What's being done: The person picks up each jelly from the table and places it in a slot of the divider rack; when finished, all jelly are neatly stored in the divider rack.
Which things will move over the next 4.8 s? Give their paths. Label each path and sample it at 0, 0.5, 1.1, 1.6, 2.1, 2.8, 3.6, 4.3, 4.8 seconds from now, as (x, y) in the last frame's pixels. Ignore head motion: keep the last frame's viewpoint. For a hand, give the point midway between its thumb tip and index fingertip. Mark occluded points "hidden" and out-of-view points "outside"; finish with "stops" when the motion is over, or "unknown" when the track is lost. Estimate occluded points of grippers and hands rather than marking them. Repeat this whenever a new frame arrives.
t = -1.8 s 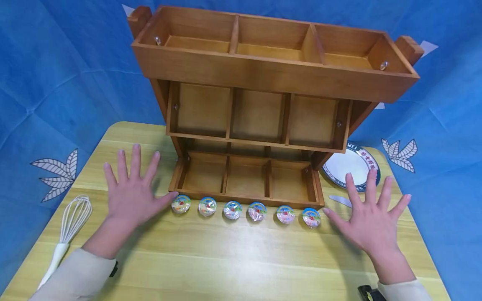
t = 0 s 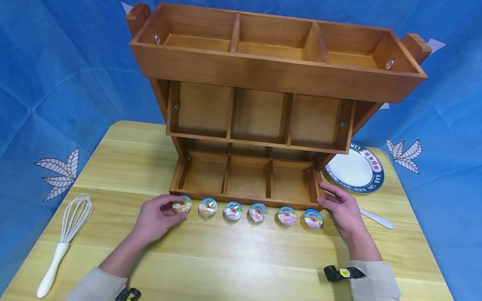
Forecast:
orange jelly cup: (182, 204) (182, 205) (198, 178) (209, 165) (216, 167) stops
left hand: (188, 208) (188, 207) (202, 183) (214, 168) (220, 169) (221, 168) (209, 172) (204, 202) (210, 209)

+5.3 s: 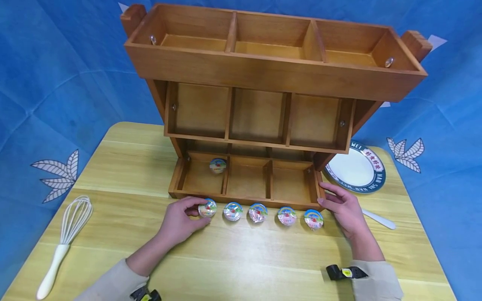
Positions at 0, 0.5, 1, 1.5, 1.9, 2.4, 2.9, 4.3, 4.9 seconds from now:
orange jelly cup: (207, 208) (205, 211) (207, 206) (206, 182) (211, 178) stops
left hand: (211, 211) (210, 213) (212, 210) (211, 185) (214, 181) (217, 183) (216, 184) (229, 213) (236, 213)

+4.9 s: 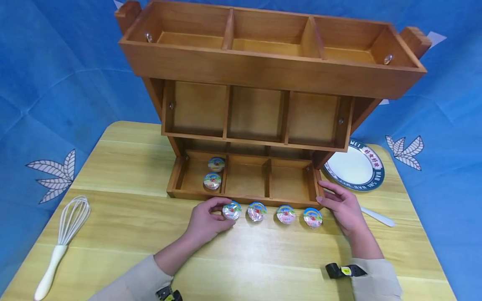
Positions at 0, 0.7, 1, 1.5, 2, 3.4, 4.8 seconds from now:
purple jelly cup: (231, 211) (231, 213) (231, 214) (236, 201) (248, 177) (257, 169) (258, 168)
left hand: (235, 212) (235, 215) (235, 217) (240, 205) (251, 180) (260, 170) (252, 191)

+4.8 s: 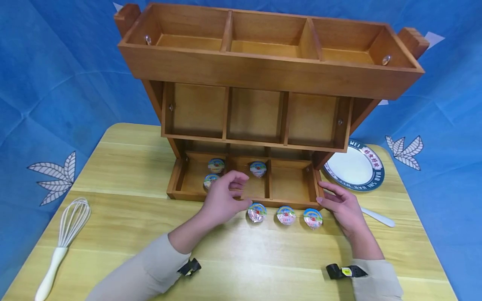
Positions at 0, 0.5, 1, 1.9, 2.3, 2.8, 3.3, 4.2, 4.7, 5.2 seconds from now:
purple jelly cup: (257, 212) (257, 212) (257, 213) (257, 215) (258, 218) (259, 205) (259, 182) stops
left hand: (251, 192) (251, 216) (258, 218) (261, 218) (261, 222) (262, 207) (262, 184) stops

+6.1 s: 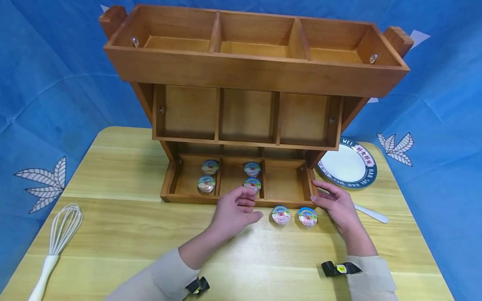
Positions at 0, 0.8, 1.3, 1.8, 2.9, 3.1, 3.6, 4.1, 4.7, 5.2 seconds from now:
pink jelly cup: (281, 215) (281, 215) (282, 216) (282, 216) (296, 177) (298, 172) stops
left hand: (260, 204) (281, 218) (285, 217) (285, 217) (299, 179) (301, 173) (299, 171) (297, 173) (299, 173) (300, 198)

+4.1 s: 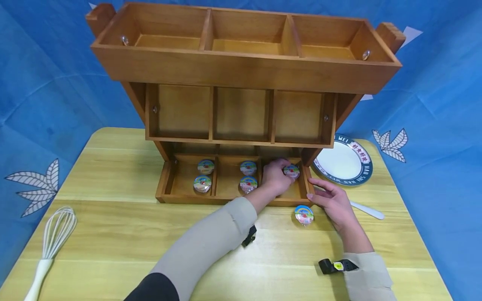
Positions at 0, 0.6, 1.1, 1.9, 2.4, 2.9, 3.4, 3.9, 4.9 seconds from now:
pink jelly cup: (304, 215) (304, 215) (304, 215) (304, 216) (304, 215) (302, 218) (302, 203) (293, 180) (295, 186)
left hand: (293, 171) (295, 171) (296, 197) (308, 219) (308, 217) (306, 219) (305, 206) (297, 182) (299, 186)

